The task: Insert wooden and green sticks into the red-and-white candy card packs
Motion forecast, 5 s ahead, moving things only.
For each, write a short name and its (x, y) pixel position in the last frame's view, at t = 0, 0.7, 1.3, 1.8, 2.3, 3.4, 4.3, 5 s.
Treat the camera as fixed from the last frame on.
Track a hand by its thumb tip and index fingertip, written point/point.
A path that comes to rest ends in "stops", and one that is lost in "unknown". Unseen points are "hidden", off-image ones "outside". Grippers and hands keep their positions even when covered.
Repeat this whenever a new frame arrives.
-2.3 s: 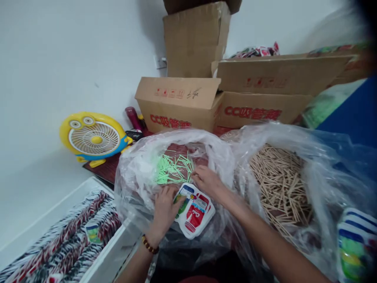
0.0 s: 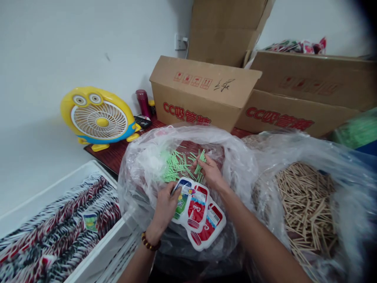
red-and-white candy card pack: (191, 203) (189, 205) (188, 204) (186, 201) (187, 202) (205, 245) (224, 251) (216, 223)
bunch of green sticks: (200, 163) (208, 164) (209, 170) (216, 169) (214, 182) hidden hidden (208, 199)
left hand: (181, 188)/(182, 193) (179, 188)/(182, 184) (178, 188)/(180, 181) (176, 186)/(179, 184) (180, 191)/(178, 191) (207, 217)/(199, 227) (219, 223)/(215, 230) (199, 205)/(201, 207)
right hand: (199, 160)/(197, 159) (206, 165)/(204, 164) (212, 175)/(209, 175) (211, 169)/(209, 171) (209, 183)/(207, 184) (213, 211)/(210, 214) unknown

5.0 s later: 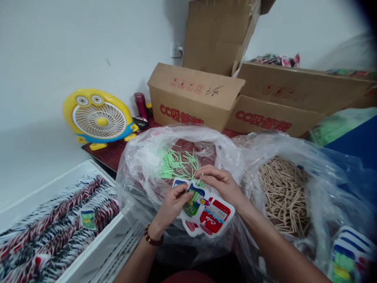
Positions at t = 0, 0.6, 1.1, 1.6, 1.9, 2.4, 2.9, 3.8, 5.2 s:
red-and-white candy card pack: (207, 209) (191, 199) (189, 200) (209, 199) (224, 205) (240, 228) (248, 250) (241, 242) (253, 251)
left hand: (192, 192)/(194, 195) (178, 183)/(181, 188) (181, 181)/(185, 188) (204, 197)/(205, 192) (218, 202)/(217, 200) (249, 222)/(240, 211) (256, 238)/(250, 243) (248, 230)/(241, 235) (263, 240)/(257, 242)
right hand: (204, 177)/(198, 178) (186, 172)/(183, 175) (188, 184)/(189, 188) (213, 188)/(209, 187) (229, 196)/(231, 200) (249, 214)/(248, 218) (279, 212)/(273, 218) (279, 185)/(275, 190) (285, 219)/(282, 216)

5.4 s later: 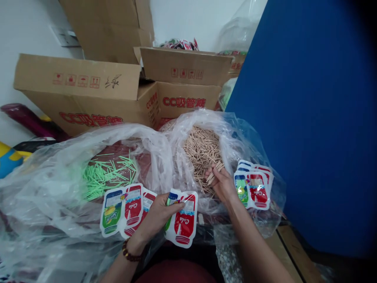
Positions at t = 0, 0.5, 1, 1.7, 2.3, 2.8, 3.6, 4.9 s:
red-and-white candy card pack: (181, 218) (195, 207) (199, 200) (198, 183) (197, 181) (211, 183) (236, 191) (258, 193)
bunch of wooden sticks: (214, 173) (214, 167) (216, 168) (203, 172) (202, 174) (216, 176) (240, 185) hidden
left hand: (186, 205)/(184, 208) (199, 197)/(196, 198) (202, 190)/(201, 188) (202, 176)/(201, 175) (196, 177)/(193, 170) (216, 182)/(212, 177) (241, 187)/(235, 188) (130, 196)/(130, 194)
right hand: (213, 170)/(213, 168) (216, 162)/(215, 161) (212, 170)/(209, 169) (206, 166)/(198, 160) (202, 180)/(198, 171) (215, 183)/(212, 175) (240, 193)/(234, 182) (223, 185)/(222, 180)

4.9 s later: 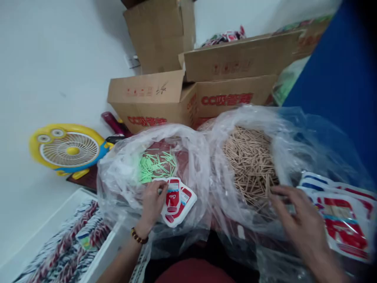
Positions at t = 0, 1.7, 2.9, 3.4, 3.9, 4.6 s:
red-and-white candy card pack: (166, 195) (155, 191) (162, 202) (160, 203) stops
bunch of green sticks: hidden (152, 153) (163, 162) (162, 162) (163, 163) (171, 165)
left hand: (170, 186)/(170, 185) (144, 185)/(149, 185) (152, 188)/(153, 191) stops
right hand: (274, 197)/(272, 191) (150, 156)/(151, 161) (156, 159)/(160, 161) (157, 163)/(160, 166) (158, 164)/(161, 165) (168, 162)/(169, 163)

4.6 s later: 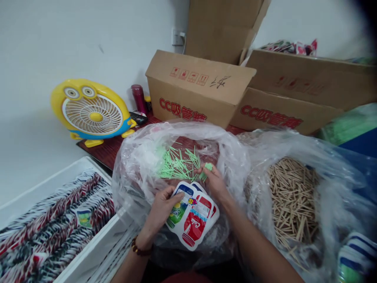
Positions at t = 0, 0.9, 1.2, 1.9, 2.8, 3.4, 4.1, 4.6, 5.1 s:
red-and-white candy card pack: (189, 215) (205, 239) (206, 236) (208, 236) (222, 205) (227, 225) (245, 237) (235, 234) (239, 236)
bunch of green sticks: (206, 171) (225, 185) (227, 186) (222, 193) (213, 199) hidden hidden hidden hidden
left hand: (185, 192)/(183, 196) (203, 204)/(201, 210) (203, 205)/(196, 216) (207, 203)/(205, 208) (211, 194)/(212, 201) (240, 215)/(234, 214) (255, 226)/(245, 230) (244, 221)/(236, 223) (247, 223)/(239, 225)
right hand: (204, 167)/(203, 167) (227, 179)/(225, 176) (230, 181)/(228, 177) (217, 195)/(215, 187) (235, 200)/(236, 204) (240, 210)/(240, 214) (275, 174)/(273, 174) (267, 173)/(269, 171) (291, 183)/(291, 191)

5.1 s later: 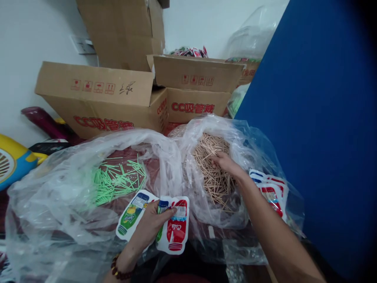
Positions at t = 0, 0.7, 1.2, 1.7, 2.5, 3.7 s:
red-and-white candy card pack: (173, 224) (178, 225) (183, 230) (199, 227) (197, 214) (184, 184)
bunch of wooden sticks: (212, 160) (219, 173) (225, 184) (227, 184) (212, 188) (192, 176)
left hand: (177, 208)/(174, 213) (183, 211)/(179, 216) (188, 215)/(183, 223) (205, 214)/(202, 218) (203, 203)/(202, 201) (185, 170)/(183, 170)

